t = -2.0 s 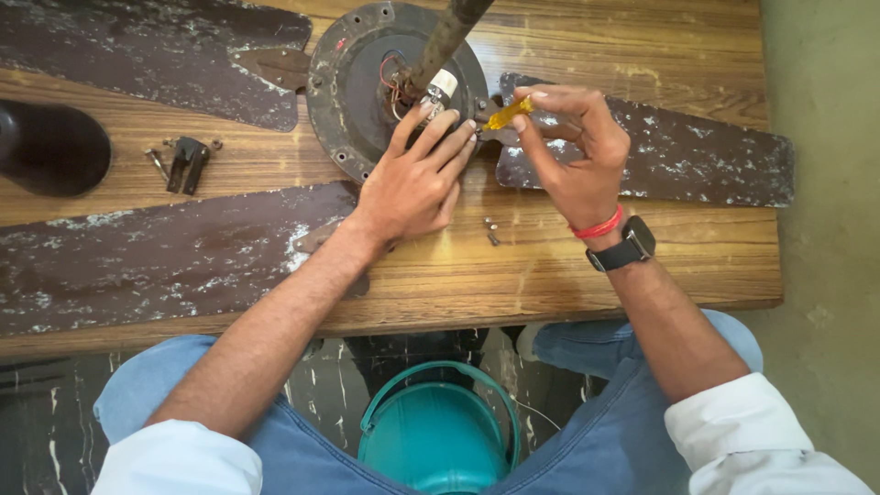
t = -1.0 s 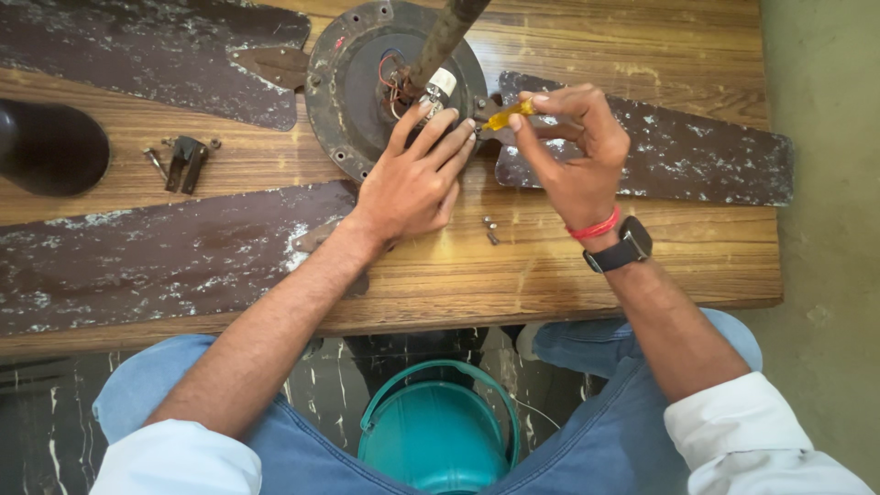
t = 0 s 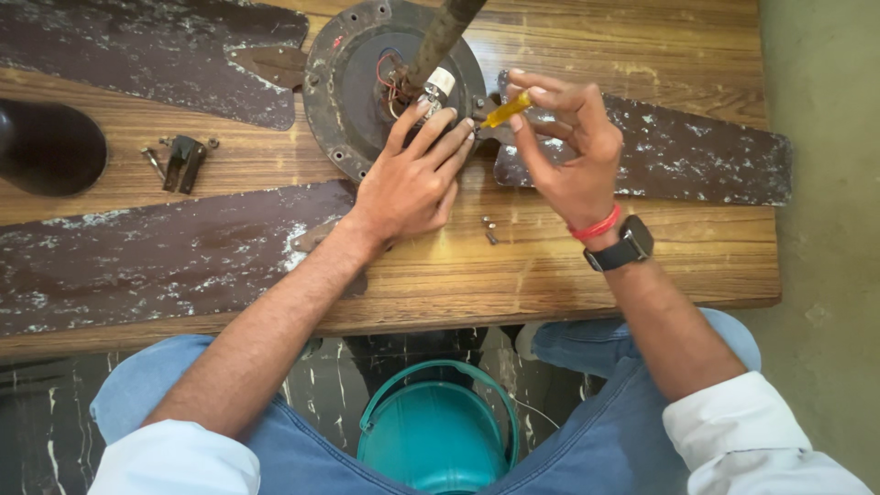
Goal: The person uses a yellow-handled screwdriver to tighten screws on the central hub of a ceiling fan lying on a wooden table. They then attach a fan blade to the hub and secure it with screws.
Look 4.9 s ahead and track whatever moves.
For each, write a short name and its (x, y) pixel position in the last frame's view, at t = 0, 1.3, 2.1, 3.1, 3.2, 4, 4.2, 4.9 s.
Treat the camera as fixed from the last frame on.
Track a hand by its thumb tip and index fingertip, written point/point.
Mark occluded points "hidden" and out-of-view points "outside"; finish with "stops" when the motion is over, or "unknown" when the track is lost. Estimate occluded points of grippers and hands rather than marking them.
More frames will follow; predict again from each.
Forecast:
yellow-handled screwdriver: (506, 111) (503, 114) (508, 111) (535, 147) (538, 147) (565, 108) (566, 86) (565, 100)
ceiling fan motor hub with downrod: (393, 91) (393, 91) (393, 91) (409, 89) (412, 88) (419, 71) (423, 78) (411, 67)
left hand: (450, 178)/(465, 137) (451, 177)/(465, 134) (449, 180)/(465, 133) (437, 175)/(385, 70) (427, 188)/(382, 73) (422, 184)/(394, 97) (434, 151)/(396, 101) (381, 122)/(350, 97)
right hand: (518, 117)/(540, 97) (511, 116)/(542, 111) (520, 109)/(550, 98) (505, 161)/(521, 139) (507, 161)/(523, 137) (534, 114)/(552, 103) (541, 86)/(556, 78) (539, 89)/(549, 87)

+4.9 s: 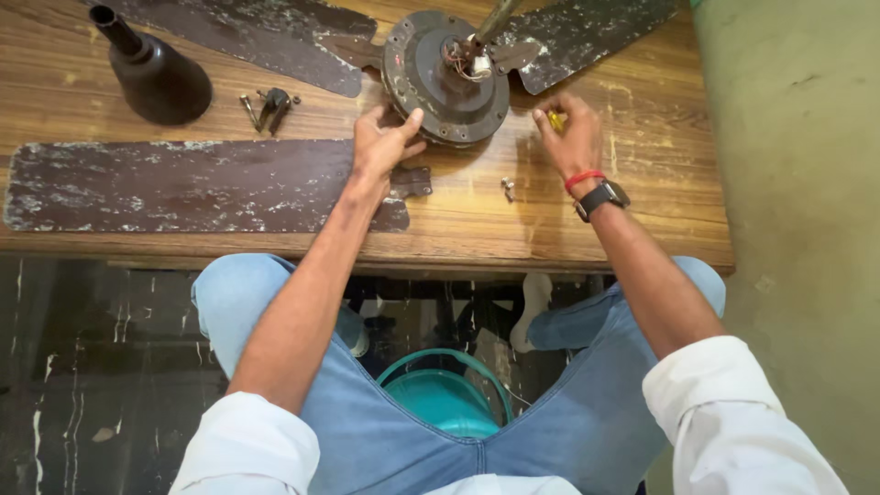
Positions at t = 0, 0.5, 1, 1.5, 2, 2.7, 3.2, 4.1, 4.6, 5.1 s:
yellow-handled screwdriver: (554, 121) (546, 152) (526, 159) (514, 165) (506, 179) (503, 172) (488, 185) (495, 171) (472, 170) (456, 179)
ceiling fan motor hub with downrod: (445, 78) (451, 78) (465, 78) (469, 73) (464, 74) (482, 61) stops
brown paint-flecked fan blade: (204, 186) (204, 186) (204, 186) (204, 186) (204, 186) (200, 193) (199, 189) (234, 172) (337, 325) (337, 325)
left hand: (418, 113)/(392, 99) (416, 110)/(418, 108) (406, 96)/(409, 95) (398, 81)/(401, 71) (394, 85)/(384, 86) (393, 219)/(386, 179) (386, 213)/(383, 172) (454, 253)/(438, 212) (394, 274)/(345, 197) (398, 220)/(390, 230)
right hand: (536, 111)/(543, 111) (530, 146)/(528, 143) (511, 154)/(511, 138) (496, 158)/(502, 140) (486, 172)/(487, 156) (481, 163)/(477, 160) (460, 184)/(453, 174) (471, 145)/(454, 151) (447, 167)/(432, 179) (435, 172)/(418, 182)

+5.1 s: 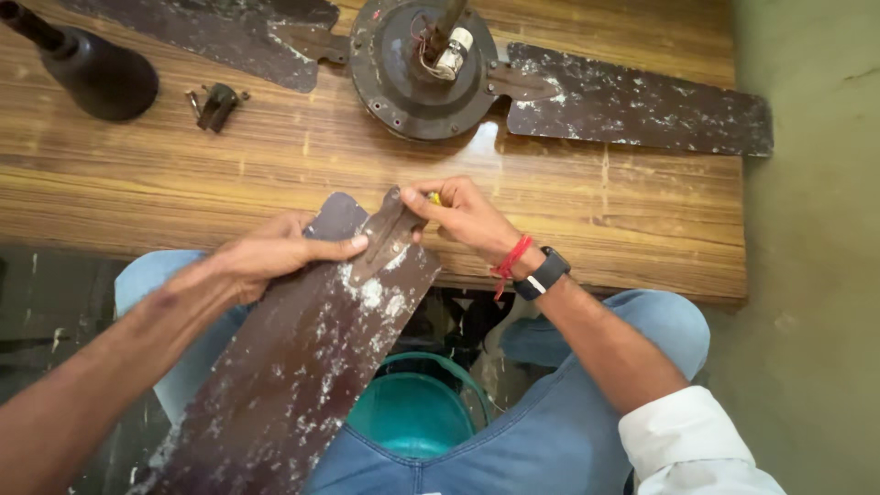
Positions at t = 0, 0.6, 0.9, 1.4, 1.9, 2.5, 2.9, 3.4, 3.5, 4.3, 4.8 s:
yellow-handled screwdriver: (433, 201) (496, 49) (492, 37) (484, 48) (480, 103) (465, 218) (458, 228) (457, 233) stops
ceiling fan motor hub with downrod: (424, 66) (422, 68) (422, 66) (419, 71) (411, 109) (431, 113) stops
brown paint-flecked fan blade: (296, 357) (281, 367) (277, 365) (273, 368) (272, 371) (294, 355) (307, 342) (312, 344) stops
left hand: (359, 248)/(361, 254) (358, 234)/(364, 240) (358, 226)/(365, 229) (358, 227)/(365, 230) (356, 230)/(362, 234) (358, 223)/(359, 221) (362, 220)/(366, 219) (369, 221)/(370, 221) (371, 223)/(370, 222) (399, 214)/(389, 211) (396, 213)/(391, 210)
right hand: (406, 194)/(392, 202) (437, 81)/(474, 6) (447, 81)/(466, 19) (449, 92)/(456, 38) (441, 142)/(439, 75) (425, 210)/(429, 209) (422, 225)/(417, 218) (425, 234)/(417, 227) stops

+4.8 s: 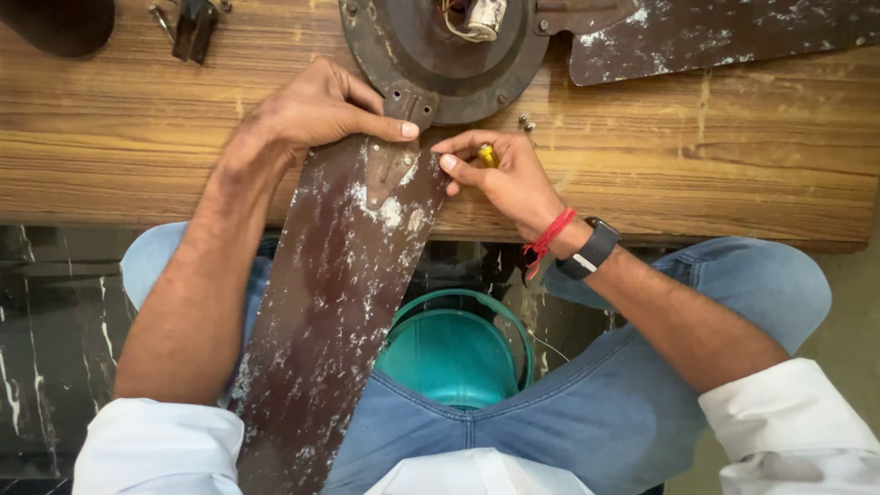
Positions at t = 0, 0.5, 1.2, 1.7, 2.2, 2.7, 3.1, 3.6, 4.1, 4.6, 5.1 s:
yellow-handled screwdriver: (487, 155) (488, 154) (489, 157) (489, 157) (491, 156) (491, 157) (491, 155) (492, 154) (546, 113) (557, 105) (570, 93)
small metal screw: (525, 122) (525, 122) (525, 122) (525, 122) (525, 122) (525, 122) (525, 122) (525, 122) (526, 120) (528, 117) (522, 100)
right hand: (445, 162)/(434, 153) (444, 162)/(433, 153) (447, 163)/(436, 155) (447, 163)/(436, 153) (448, 160)/(438, 150) (450, 160)/(437, 150) (450, 160)/(439, 150) (449, 160)/(439, 148) (508, 123)/(506, 121) (522, 126)/(533, 101) (530, 96)/(531, 89)

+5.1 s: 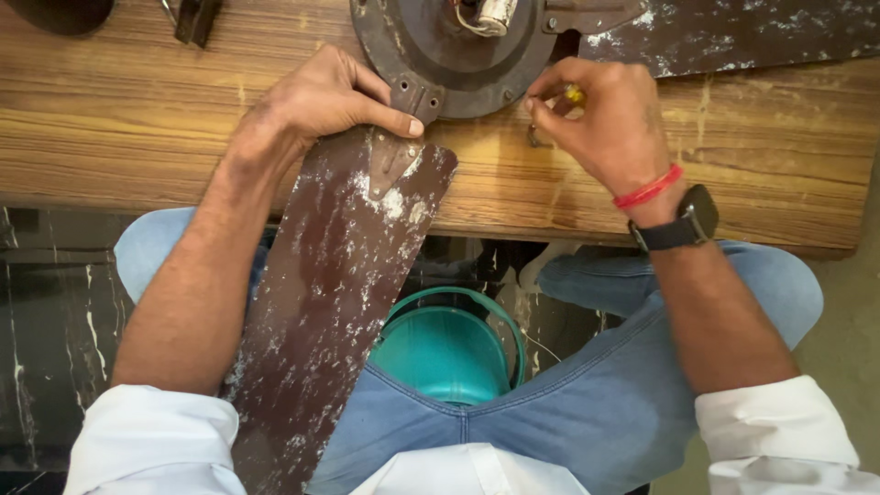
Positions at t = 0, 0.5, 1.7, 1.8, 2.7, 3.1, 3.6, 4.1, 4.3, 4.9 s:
yellow-handled screwdriver: (571, 96) (541, 116) (490, 97) (487, 98) (484, 113) (483, 115) (479, 108) (481, 107) (479, 106) (478, 101)
small metal screw: (529, 100) (495, 90) (425, 86) stops
right hand: (532, 97)/(533, 91) (497, 98)/(481, 72) (438, 93)/(429, 73) (440, 94)/(428, 73) (435, 100)/(424, 85) (438, 97)/(419, 82) (430, 101)/(428, 79) stops

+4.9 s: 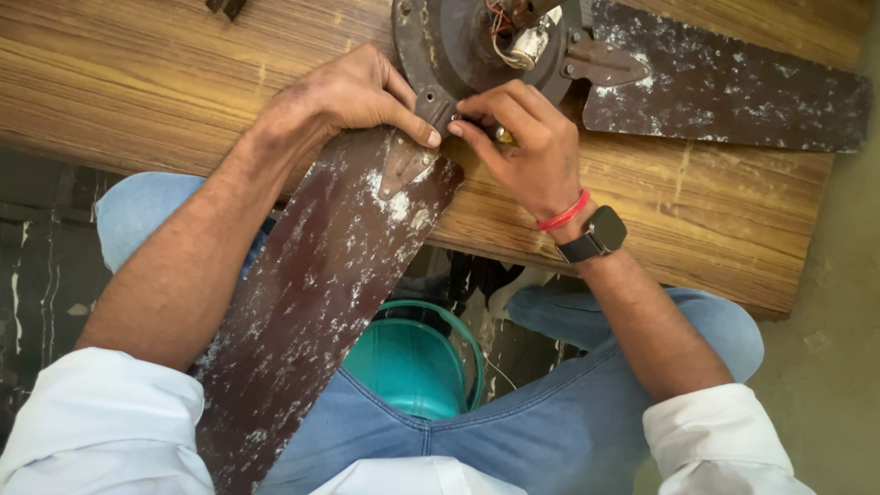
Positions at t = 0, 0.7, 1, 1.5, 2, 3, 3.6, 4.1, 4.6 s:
yellow-handled screwdriver: (503, 135) (504, 139) (506, 137) (550, 121) (513, 119) (497, 107) (484, 105) (471, 108) (479, 115)
right hand: (457, 124)/(468, 108) (463, 122)/(461, 106) (464, 123)/(466, 107) (558, 122)/(528, 58) (542, 104)/(549, 90) (505, 114)/(523, 74) (499, 112)/(490, 71) (476, 117)/(484, 88) (491, 122)/(516, 96)

